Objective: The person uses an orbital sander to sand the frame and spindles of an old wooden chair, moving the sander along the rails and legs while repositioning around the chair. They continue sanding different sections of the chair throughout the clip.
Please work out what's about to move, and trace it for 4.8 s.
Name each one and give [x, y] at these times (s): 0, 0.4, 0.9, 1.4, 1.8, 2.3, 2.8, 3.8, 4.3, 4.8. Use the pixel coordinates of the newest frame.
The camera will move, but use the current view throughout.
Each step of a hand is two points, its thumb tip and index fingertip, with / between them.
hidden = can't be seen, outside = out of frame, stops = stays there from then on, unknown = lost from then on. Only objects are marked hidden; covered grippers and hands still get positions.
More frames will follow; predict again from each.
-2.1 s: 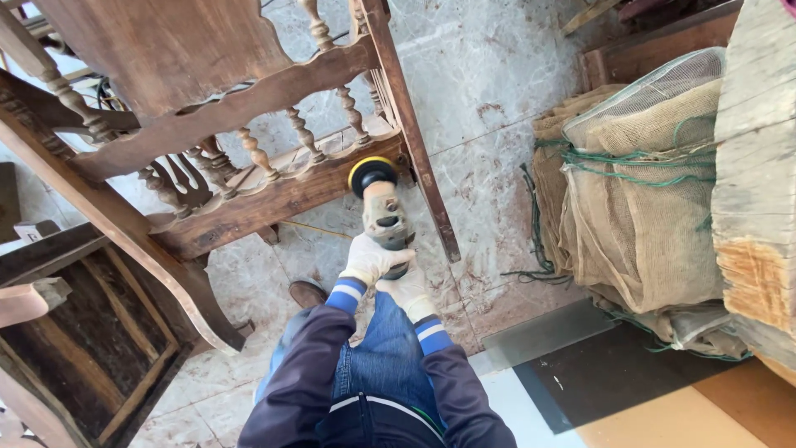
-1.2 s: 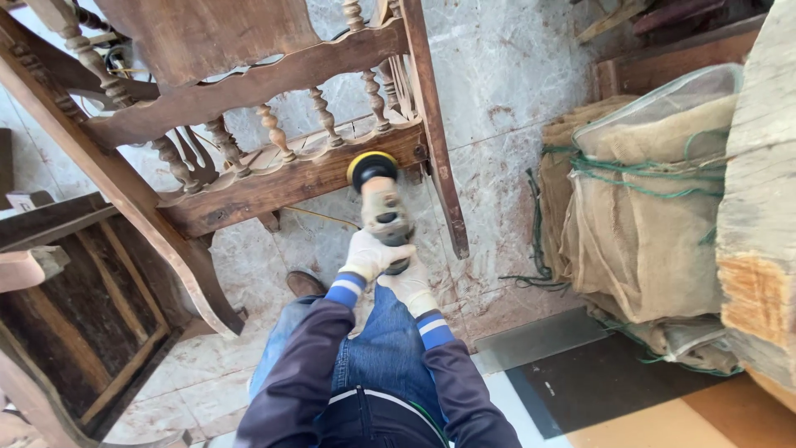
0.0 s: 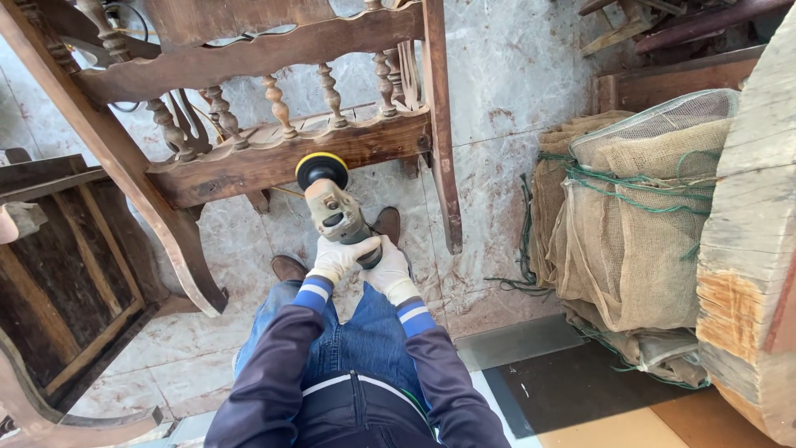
orbital sander with yellow-rimmed pad: [336, 213] [396, 203] [326, 207] [401, 192] [356, 194] [412, 187] [378, 183] [308, 195] [295, 209] [285, 257]
left hand: [375, 241]/[354, 219] [418, 239]/[402, 220] [361, 239]/[348, 220] [415, 233]/[403, 212] [386, 232]/[376, 218] [430, 228]/[418, 211] [408, 212]/[391, 196] [341, 224]/[332, 208] [322, 244]/[318, 229] [300, 323]/[304, 282]
right hand: [359, 271]/[373, 243] [383, 267]/[396, 243] [347, 268]/[361, 242] [380, 261]/[397, 232] [360, 255]/[375, 231] [393, 256]/[411, 228] [379, 249]/[389, 224] [331, 260]/[346, 231] [321, 279]/[335, 244] [286, 326]/[320, 290]

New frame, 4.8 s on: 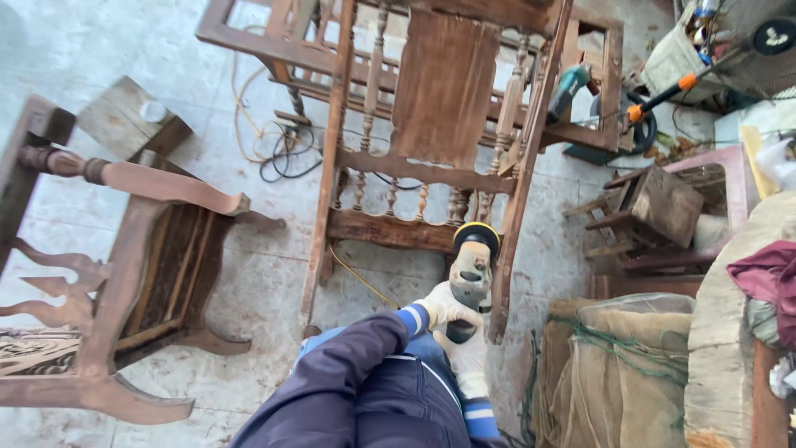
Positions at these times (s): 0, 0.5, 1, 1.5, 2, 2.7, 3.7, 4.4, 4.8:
orbital sander with yellow-rimmed pad: [470, 276] [455, 301] [458, 343] [417, 341] [364, 292] [348, 194] [334, 241] [331, 241] [321, 309]
left hand: [479, 322]/[484, 296] [484, 337]/[476, 323] [497, 359]/[484, 346] [448, 338]/[441, 335] [393, 290]/[383, 286] [371, 193]/[368, 191] [356, 230]/[355, 233] [348, 238]/[345, 241] [337, 303]/[337, 301]
right hand: [436, 333]/[468, 316] [457, 373]/[479, 341] [497, 412]/[492, 370] [469, 398]/[460, 354] [406, 339]/[405, 304] [381, 239]/[386, 207] [377, 266]/[372, 235] [368, 282]/[369, 253] [366, 331]/[360, 299]

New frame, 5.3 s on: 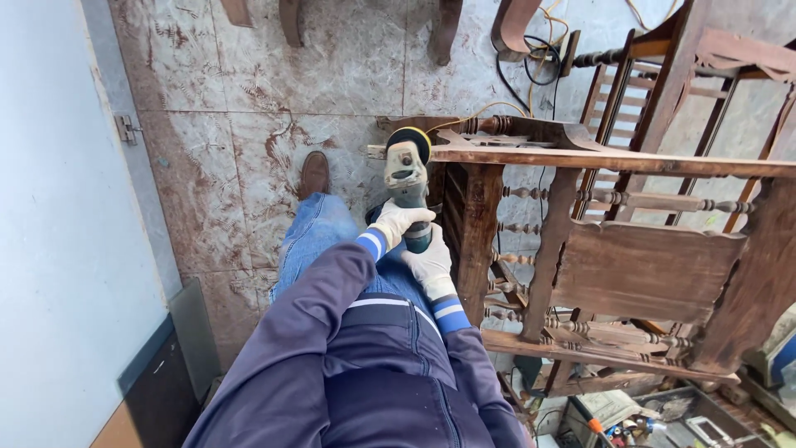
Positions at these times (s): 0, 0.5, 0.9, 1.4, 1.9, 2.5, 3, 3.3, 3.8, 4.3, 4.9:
orbital sander with yellow-rimmed pad: [407, 182] [398, 174] [398, 148] [404, 144] [396, 153] [400, 149] [386, 149] [413, 144] [418, 172] [419, 172] [419, 181]
left hand: [431, 214]/[424, 203] [421, 201]/[416, 191] [420, 168]/[413, 162] [428, 166]/[421, 161] [419, 173]/[417, 173] [423, 166]/[417, 162] [411, 164]/[408, 162] [440, 171]/[431, 162] [446, 198]/[433, 187] [449, 198]/[431, 183] [448, 202]/[439, 196]
right hand: [401, 249]/[424, 225] [394, 241]/[416, 218] [398, 216]/[420, 190] [410, 213]/[429, 187] [408, 219]/[426, 193] [408, 218]/[427, 190] [405, 215]/[422, 188] [411, 216]/[432, 190] [418, 237]/[440, 212] [417, 236]/[436, 212] [430, 244]/[448, 217]

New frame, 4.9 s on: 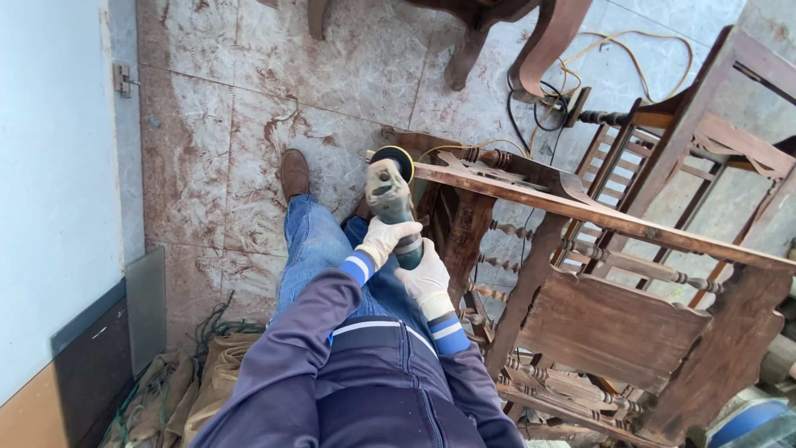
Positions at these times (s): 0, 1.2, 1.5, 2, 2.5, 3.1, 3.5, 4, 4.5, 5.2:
orbital sander with yellow-rimmed pad: [391, 202] [408, 183] [381, 185] [382, 180] [438, 168] [438, 172] [410, 183] [371, 185] [366, 179] [405, 155]
left hand: [417, 226]/[411, 218] [428, 202]/[422, 198] [408, 202]/[405, 202] [404, 193]/[402, 191] [461, 196]/[443, 185] [462, 199]/[445, 184] [432, 203]/[424, 196] [394, 201]/[391, 196] [393, 200]/[390, 196] [428, 180]/[412, 166]
right hand: [396, 268]/[418, 240] [401, 252]/[429, 227] [395, 253]/[414, 228] [391, 248]/[412, 223] [422, 239]/[444, 219] [428, 239]/[451, 215] [414, 252]/[438, 223] [386, 250]/[407, 225] [374, 246]/[397, 220] [392, 214]/[414, 199]

